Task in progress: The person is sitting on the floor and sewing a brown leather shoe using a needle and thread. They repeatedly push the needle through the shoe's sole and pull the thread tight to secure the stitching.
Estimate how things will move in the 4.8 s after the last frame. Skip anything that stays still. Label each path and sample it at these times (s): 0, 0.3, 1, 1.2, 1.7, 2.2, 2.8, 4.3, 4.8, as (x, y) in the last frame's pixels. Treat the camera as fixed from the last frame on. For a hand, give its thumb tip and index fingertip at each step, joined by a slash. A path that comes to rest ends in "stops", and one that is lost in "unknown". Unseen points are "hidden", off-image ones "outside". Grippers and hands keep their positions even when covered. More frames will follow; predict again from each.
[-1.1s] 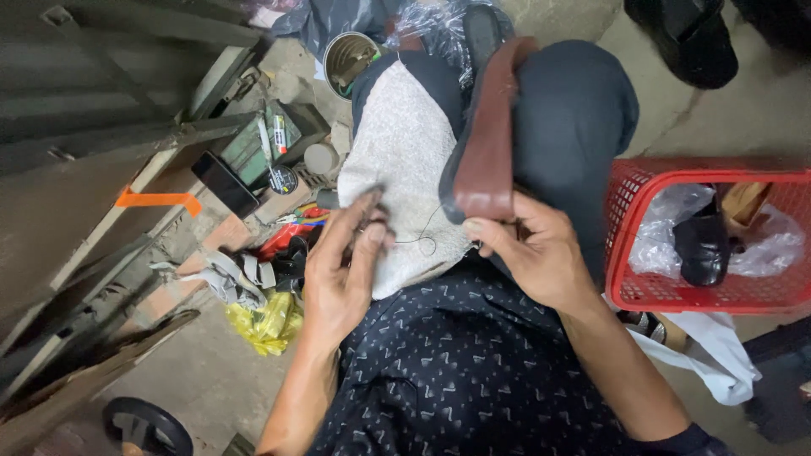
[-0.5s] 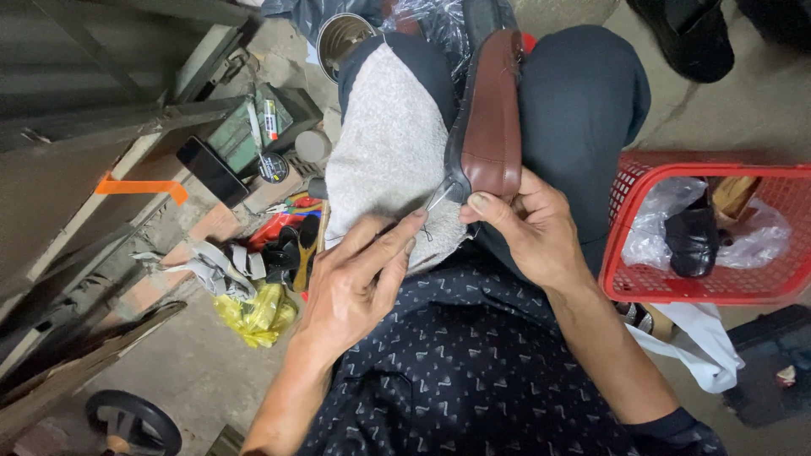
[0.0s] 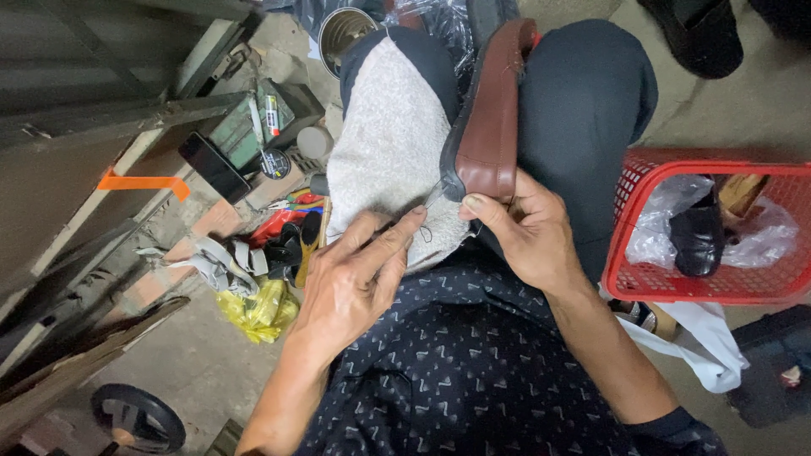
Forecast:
brown leather shoe: (489, 114) (492, 112) (494, 102) (499, 97) (472, 116) (451, 134) (473, 130) (494, 147) (494, 147)
sewing awl needle: (421, 208) (416, 205) (402, 205) (398, 205) (389, 204) (394, 207) (397, 199) hidden hidden
left hand: (401, 241)/(428, 217) (393, 237)/(426, 213) (432, 220)/(456, 187) (434, 211)/(463, 182) (382, 217)/(386, 209) (376, 233)/(383, 209) (382, 212)/(397, 210) (365, 236)/(352, 245) (376, 225)/(364, 241)
right hand: (471, 199)/(469, 189) (456, 209)/(455, 189) (462, 189)/(456, 175) (466, 188)/(466, 173) (597, 185)/(591, 181) (588, 254)/(576, 246) (465, 190)/(456, 184) (575, 155)/(582, 155) (567, 191)/(568, 167)

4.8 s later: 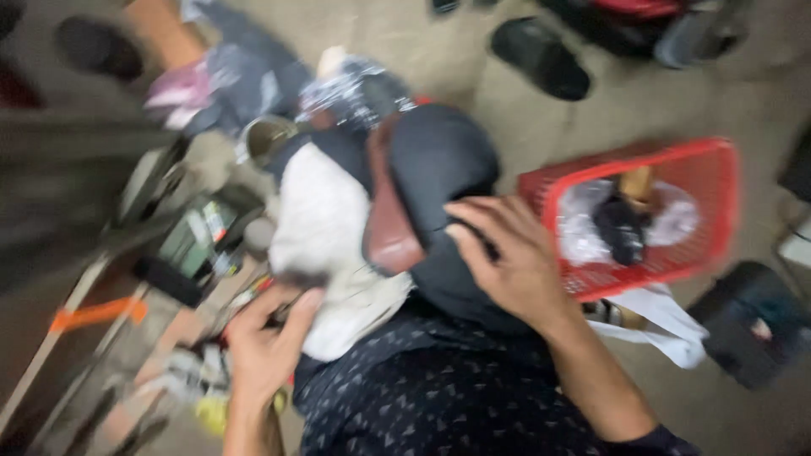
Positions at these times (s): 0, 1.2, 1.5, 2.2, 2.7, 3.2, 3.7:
sewing awl needle: hidden (337, 334) (299, 322) (344, 333) (343, 325) (342, 317) (400, 312)
black thread: hidden (358, 285) (356, 292) (323, 303) (318, 302) (312, 302) (344, 288)
left hand: (313, 295)/(306, 312) (358, 308)/(354, 344) (335, 292)/(328, 310) (378, 311)/(385, 314) (190, 383)/(181, 405) (358, 296)/(364, 283) (387, 303)/(408, 276)
right hand: (454, 226)/(448, 209) (381, 272)/(381, 257) (400, 272)/(396, 257) (466, 239)/(479, 257) (449, 250)/(446, 217) (514, 228)/(516, 258) (541, 161)/(540, 183)

